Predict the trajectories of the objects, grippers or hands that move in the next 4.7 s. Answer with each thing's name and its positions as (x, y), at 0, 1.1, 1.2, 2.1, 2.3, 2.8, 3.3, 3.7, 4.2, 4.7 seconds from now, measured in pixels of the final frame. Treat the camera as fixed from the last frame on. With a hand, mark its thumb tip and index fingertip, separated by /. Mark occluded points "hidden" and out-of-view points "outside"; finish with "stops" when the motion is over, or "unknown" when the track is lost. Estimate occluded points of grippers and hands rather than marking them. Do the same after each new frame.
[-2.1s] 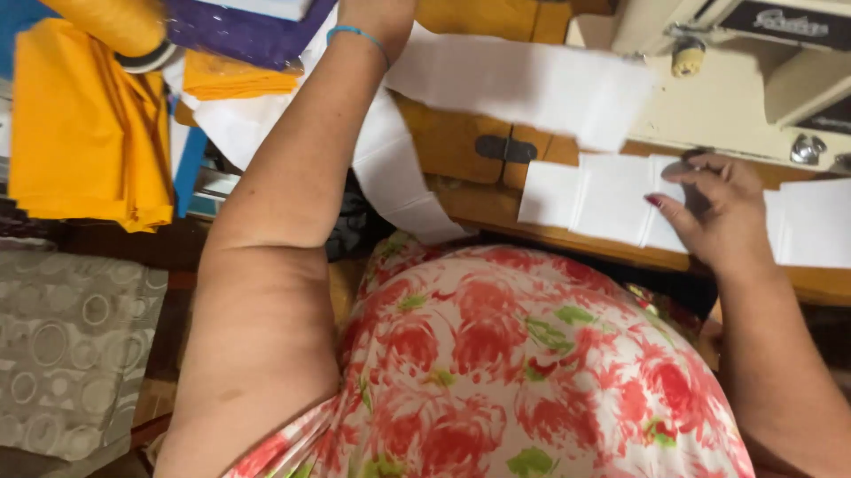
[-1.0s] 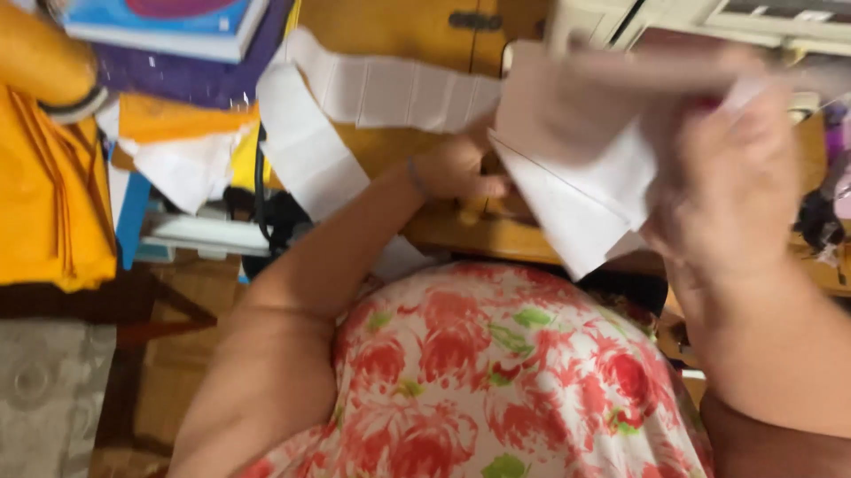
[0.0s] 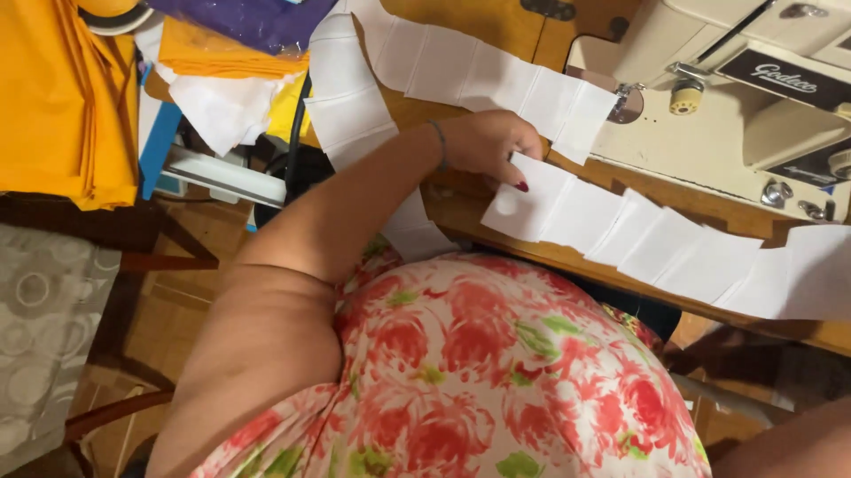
long white patchwork fabric strip: (372, 29) (357, 48) (360, 47) (360, 48) (360, 49) (363, 49) (358, 52) (366, 50) (369, 47) (370, 43)
white patchwork fabric strip: (725, 266) (768, 202) (772, 202) (768, 201) (766, 200) (766, 209) (778, 219) (778, 219) (773, 204) (775, 199)
left hand: (524, 180)/(535, 170) (583, 145)/(598, 117) (584, 147)/(599, 116) (590, 143)/(601, 118) (591, 142)/(603, 119) (601, 152)/(609, 122) (598, 151)/(606, 121) (600, 152)/(608, 124) (599, 146)/(607, 120) (594, 135)/(607, 107)
right hand: (792, 254)/(815, 222) (599, 167)/(611, 137) (598, 169)/(608, 139) (610, 158)/(608, 148) (605, 163)/(609, 145) (628, 148)/(628, 139) (669, 112)/(664, 109) (652, 115)/(654, 123) (622, 148)/(619, 131) (623, 148)/(617, 128)

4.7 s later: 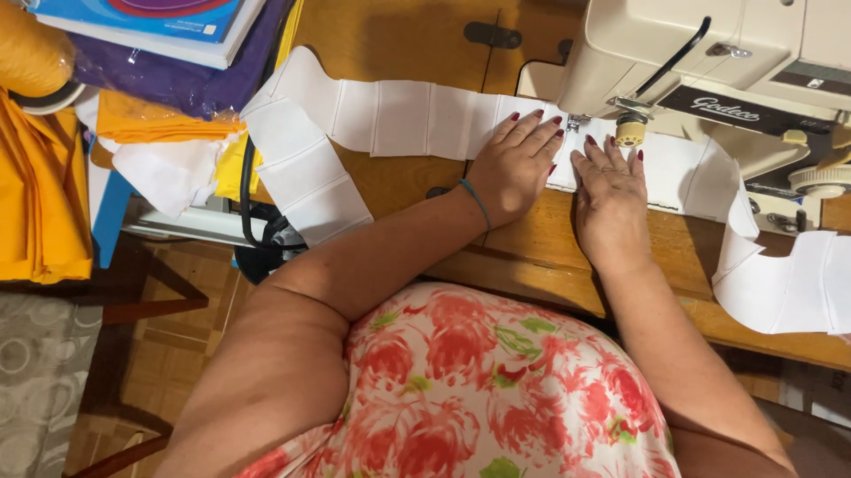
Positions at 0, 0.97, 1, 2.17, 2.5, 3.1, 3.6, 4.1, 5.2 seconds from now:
long white patchwork fabric strip: (311, 93) (314, 82) (314, 82) (324, 75) (325, 65) (319, 90) (316, 99) (317, 100) (312, 138)
white patchwork fabric strip: (737, 226) (728, 216) (728, 216) (749, 251) (735, 231) (738, 215) (738, 215) (756, 235) (562, 217)
left hand: (554, 161)/(563, 133) (553, 164)/(558, 128) (553, 163)/(558, 128) (557, 95)/(563, 89) (553, 108)/(561, 88) (543, 86)/(542, 86) (544, 82)/(531, 89) (538, 75)/(541, 64) (473, 59)/(458, 78)
right hand: (582, 175)/(574, 155) (554, 181)/(595, 144) (554, 180)/(596, 143) (657, 88)/(646, 84) (638, 83)/(624, 88) unknown

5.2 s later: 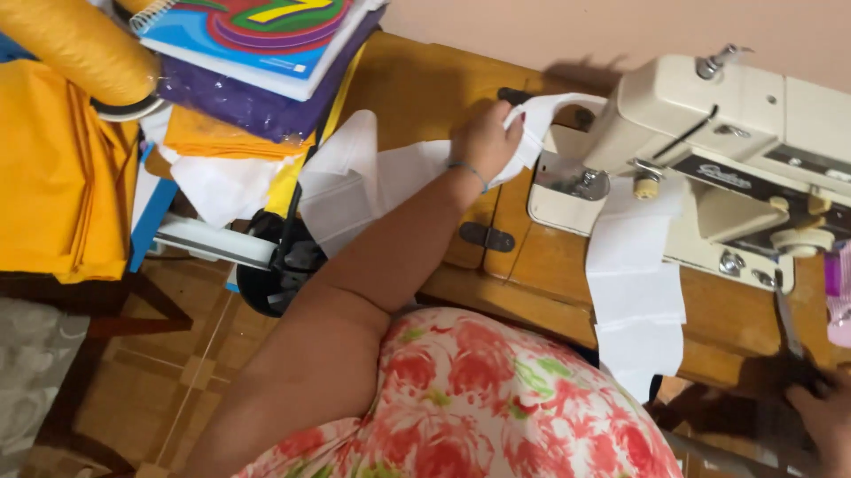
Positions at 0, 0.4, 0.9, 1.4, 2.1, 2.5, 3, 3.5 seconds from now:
black-handled scissors: (794, 351) (606, 290) (558, 204) (551, 216) (542, 222) (542, 223) (553, 192) (548, 182)
left hand: (521, 114)/(504, 129) (514, 113)/(501, 126) (515, 106)/(509, 121) (533, 129)/(529, 128) (525, 131)/(529, 132) (531, 121)/(535, 117) stops
right hand: (790, 386)/(796, 376) (625, 317)/(591, 310) (574, 200)/(546, 219) (538, 239)/(542, 232) (559, 216)/(532, 241) (561, 217)/(533, 239) (582, 190)/(540, 209) (575, 184)/(536, 197)

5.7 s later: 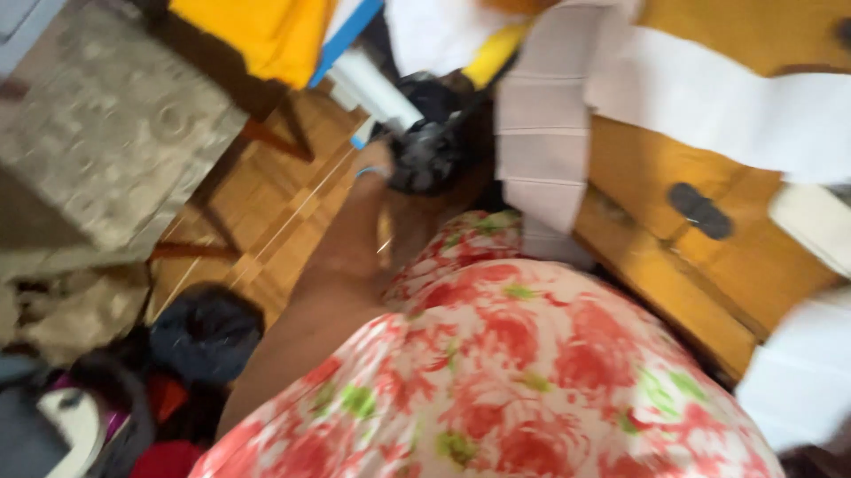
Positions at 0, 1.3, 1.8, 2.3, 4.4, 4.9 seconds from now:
long white patchwork fabric strip: (618, 66) outside (610, 57) (660, 310) outside hidden
white patchwork fabric strip: (804, 372) outside outside outside outside hidden
left hand: (394, 147)/(399, 135) (793, 231)/(850, 212) (645, 266)/(718, 207) (672, 287)/(730, 327) unknown
right hand: (777, 402)/(796, 410) outside unknown

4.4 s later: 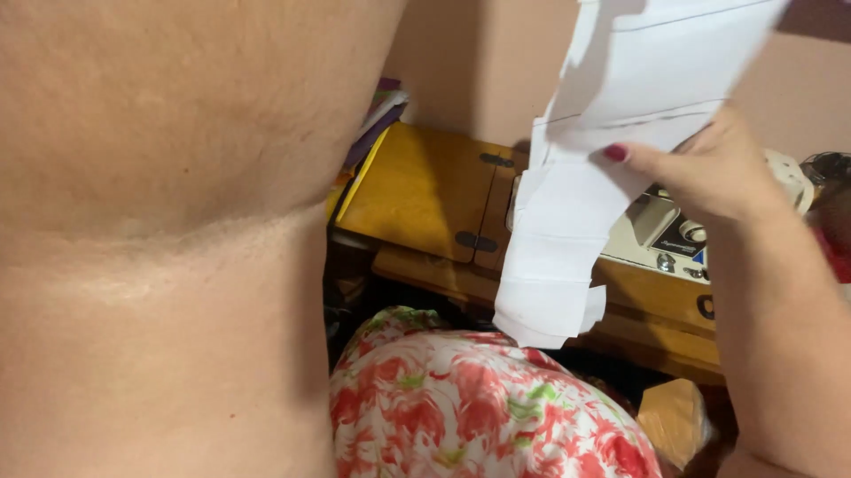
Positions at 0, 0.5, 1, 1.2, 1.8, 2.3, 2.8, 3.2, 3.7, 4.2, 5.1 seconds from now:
long white patchwork fabric strip: (598, 159) (705, 143) (683, 228) (642, 201) (635, 193) (583, 254) (602, 266) (580, 303) (576, 280) (585, 296) (588, 306)
white patchwork fabric strip: (598, 173) (711, 150) (689, 235) (645, 208) (642, 189) (586, 254) (602, 266) (580, 303) (576, 280) (585, 296) (588, 306)
right hand: (626, 152)/(622, 110) (791, 242)/(728, 159) (815, 50)/outside (741, 68)/(801, 6) (717, 214)/(760, 166) (571, 271)/(631, 196) (599, 255)/(611, 225) (589, 292)/(594, 281) (581, 298)/(594, 255) (603, 302)/(603, 280) (570, 320)/(587, 290)

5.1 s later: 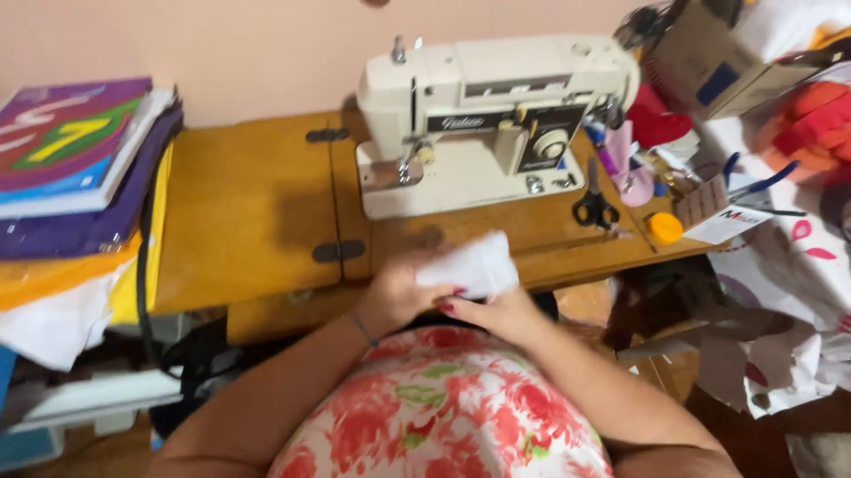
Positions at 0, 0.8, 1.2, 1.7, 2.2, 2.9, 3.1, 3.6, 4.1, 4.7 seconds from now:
long white patchwork fabric strip: (471, 268) outside (794, 11) hidden hidden hidden hidden hidden hidden hidden
white patchwork fabric strip: (471, 268) outside (794, 11) hidden hidden hidden hidden hidden hidden hidden
pink checked fabric piece: (626, 159) (626, 159) (626, 159) (626, 159) (626, 159) (631, 145) (629, 147) (684, 76) (637, 121) (467, 247)
left hand: (464, 284)/(460, 253) (402, 249)/(409, 249) (404, 243)/(410, 246) (406, 236)/(412, 242) (407, 238)/(412, 244) (401, 250)/(407, 251) (399, 253)/(404, 251) (402, 256)/(408, 253) (439, 254)/(449, 219) (486, 269)/(456, 200)
right hand: (457, 296)/(464, 250) (775, 2)/outside (763, 23)/(795, 13) unknown

